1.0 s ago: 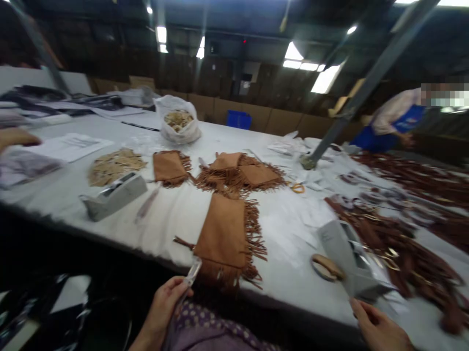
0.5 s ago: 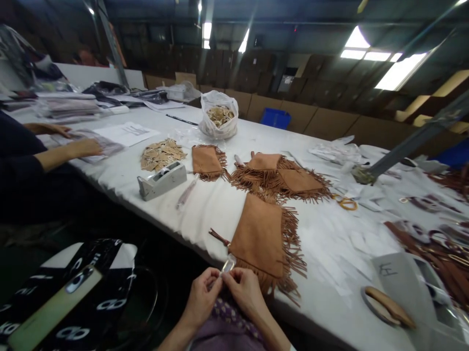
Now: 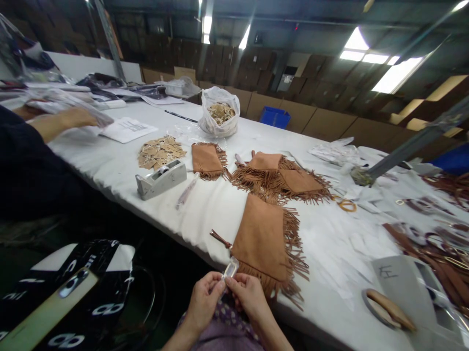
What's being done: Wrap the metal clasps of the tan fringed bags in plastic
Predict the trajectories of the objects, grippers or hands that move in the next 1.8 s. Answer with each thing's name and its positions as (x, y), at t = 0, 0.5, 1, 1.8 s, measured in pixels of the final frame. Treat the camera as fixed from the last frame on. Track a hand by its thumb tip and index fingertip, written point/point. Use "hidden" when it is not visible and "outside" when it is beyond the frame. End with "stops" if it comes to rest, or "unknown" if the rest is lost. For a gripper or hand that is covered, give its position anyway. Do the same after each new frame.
tan fringed bag: (262, 239) (263, 239) (267, 240) (280, 250)
left hand: (226, 280)/(228, 282) (226, 276)/(229, 281) (228, 279)/(220, 279) (273, 291)/(263, 285)
right hand: (226, 274)/(228, 287) (229, 273)/(229, 288) (234, 271)/(227, 288) outside

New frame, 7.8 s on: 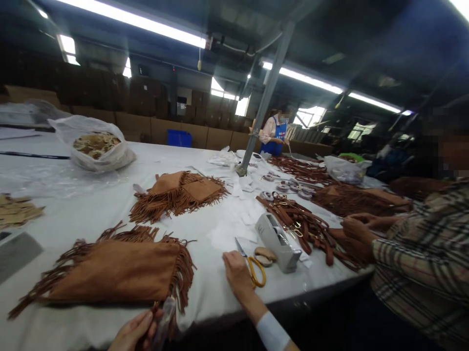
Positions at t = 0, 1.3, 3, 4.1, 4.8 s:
tan fringed bag: (121, 271) hidden (127, 262) stops
translucent plastic strip: hidden hidden (221, 232) outside (174, 327)
right hand: (227, 257)/(224, 257) (235, 231)/(234, 228) (228, 233)/(228, 238) (184, 333)/(187, 350) (175, 301)/(172, 319)

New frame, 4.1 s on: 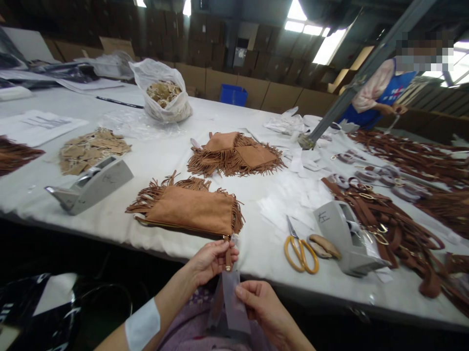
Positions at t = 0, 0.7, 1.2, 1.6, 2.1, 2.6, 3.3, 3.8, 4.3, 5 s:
tan fringed bag: (191, 210) (191, 209) (189, 218) stops
translucent plastic strip: (234, 300) (226, 276) (204, 295) (199, 294) (201, 287) (206, 283) (200, 275) (197, 271) (203, 268) (198, 272)
left hand: (230, 242)/(233, 244) (228, 247)/(230, 250) (204, 277)/(206, 265) (201, 282)/(205, 288) (205, 269)/(209, 270) (211, 259)/(211, 268) (202, 254)/(201, 265) (206, 263)/(209, 266) (205, 266)/(206, 261) (199, 267)/(202, 264)
right hand: (236, 286)/(235, 298) (229, 256)/(224, 267) (207, 272)/(199, 283) (206, 278)/(202, 285) (211, 271)/(208, 272) (219, 260)/(210, 253) (204, 259)/(208, 273) (205, 261)/(207, 273) (204, 259)/(208, 272) (200, 257)/(203, 275)

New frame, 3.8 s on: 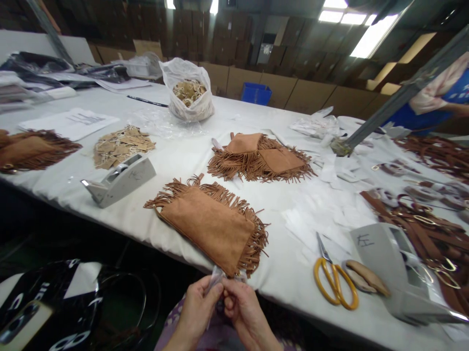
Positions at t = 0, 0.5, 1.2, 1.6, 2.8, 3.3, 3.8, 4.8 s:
translucent plastic strip: (215, 287) (221, 284) (217, 290) (214, 302) hidden hidden (225, 293) (222, 289)
left hand: (226, 280)/(227, 282) (223, 282)/(224, 276) (218, 284)/(221, 280) (204, 319)/(201, 315) unknown
right hand: (224, 277)/(226, 290) (224, 274)/(227, 289) (221, 273)/(222, 294) (226, 270)/(230, 289) outside/(461, 317) outside outside (226, 275)/(230, 291)

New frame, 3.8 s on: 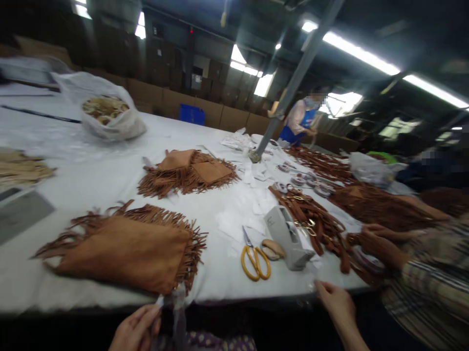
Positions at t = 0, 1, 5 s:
tan fringed bag: (125, 253) (140, 246) (99, 173)
tan fringed bag: (177, 160) (177, 160) (198, 156)
left hand: (162, 299)/(162, 321) (158, 300)/(162, 306) (147, 166)/(151, 160)
right hand: (315, 276)/(316, 284) (158, 290)/(163, 305) (204, 153)/(202, 153)

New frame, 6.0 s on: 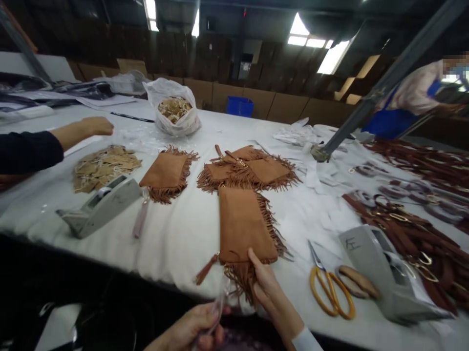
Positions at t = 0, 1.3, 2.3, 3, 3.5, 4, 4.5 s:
tan fringed bag: (244, 226) (235, 251) (234, 247) (230, 259) (230, 260) (230, 256) (231, 255)
left hand: (223, 307)/(229, 310) outside/(190, 334) (204, 302)/(203, 308) (193, 299)/(200, 308) (192, 305)/(192, 313) (189, 312)/(189, 311) (189, 312)/(188, 315)
right hand: (248, 245)/(245, 238) (208, 294)/(205, 307) (208, 287)/(203, 287) (189, 312)/(193, 321) (186, 311)/(190, 315) (188, 308)/(191, 319) (201, 280)/(200, 298)

